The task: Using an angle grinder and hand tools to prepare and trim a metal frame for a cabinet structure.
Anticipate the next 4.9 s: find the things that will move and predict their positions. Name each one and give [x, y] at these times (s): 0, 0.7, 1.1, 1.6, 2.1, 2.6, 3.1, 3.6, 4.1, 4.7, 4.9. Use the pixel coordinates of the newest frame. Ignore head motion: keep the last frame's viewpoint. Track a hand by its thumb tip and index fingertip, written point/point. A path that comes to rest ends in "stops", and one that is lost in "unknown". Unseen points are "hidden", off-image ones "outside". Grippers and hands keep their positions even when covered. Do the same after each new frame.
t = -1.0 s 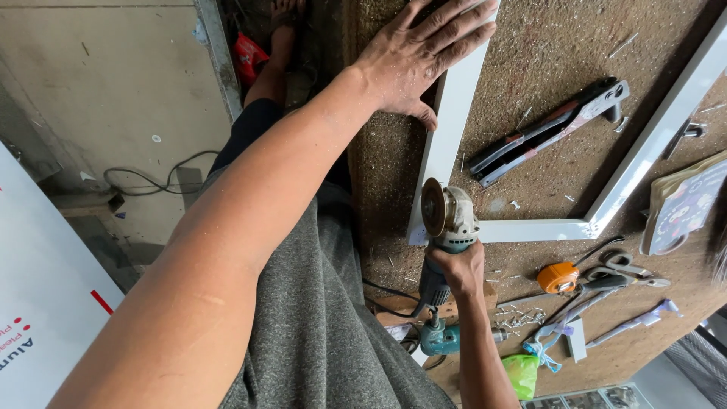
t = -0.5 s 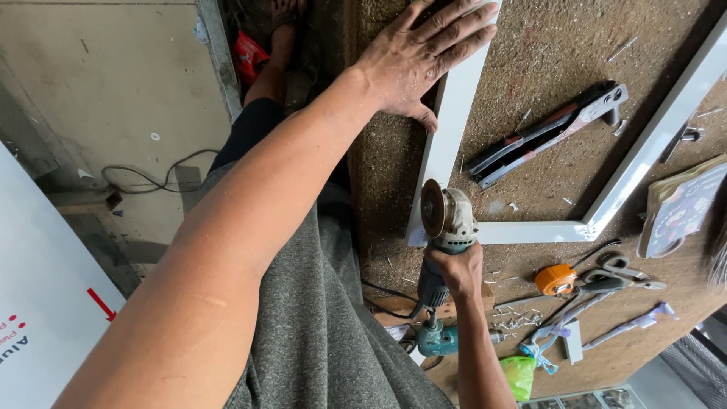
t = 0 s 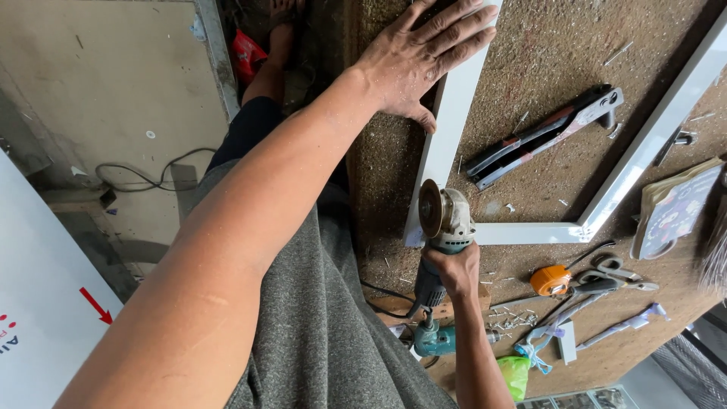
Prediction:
teal angle grinder: [443, 241] [444, 242] [456, 244] [462, 243] stops
right hand: [425, 252]/[436, 242] [428, 251]/[442, 233] [443, 255]/[452, 235] [446, 252]/[456, 236] stops

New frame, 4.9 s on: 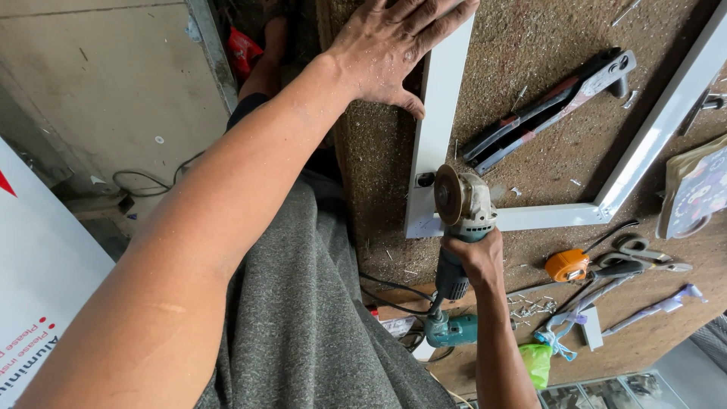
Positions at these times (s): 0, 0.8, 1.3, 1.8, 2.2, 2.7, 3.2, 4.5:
teal angle grinder: [462, 231] [484, 311] [490, 260] [488, 259] [495, 266] [489, 257] stops
left hand: [418, 120]/[475, 4] [431, 306]/[407, 267] [437, 282]/[446, 256] [400, 179]/[418, 169] [410, 172]/[408, 178] [417, 179]/[427, 167] [408, 180]/[411, 178] [409, 183]/[405, 182]
right hand: [445, 241]/[457, 228] [490, 310]/[509, 302] [491, 250]/[493, 256] [485, 251]/[490, 264] [490, 257]/[492, 274] [482, 248]/[485, 269] [475, 242]/[483, 265] [477, 244]/[486, 269]

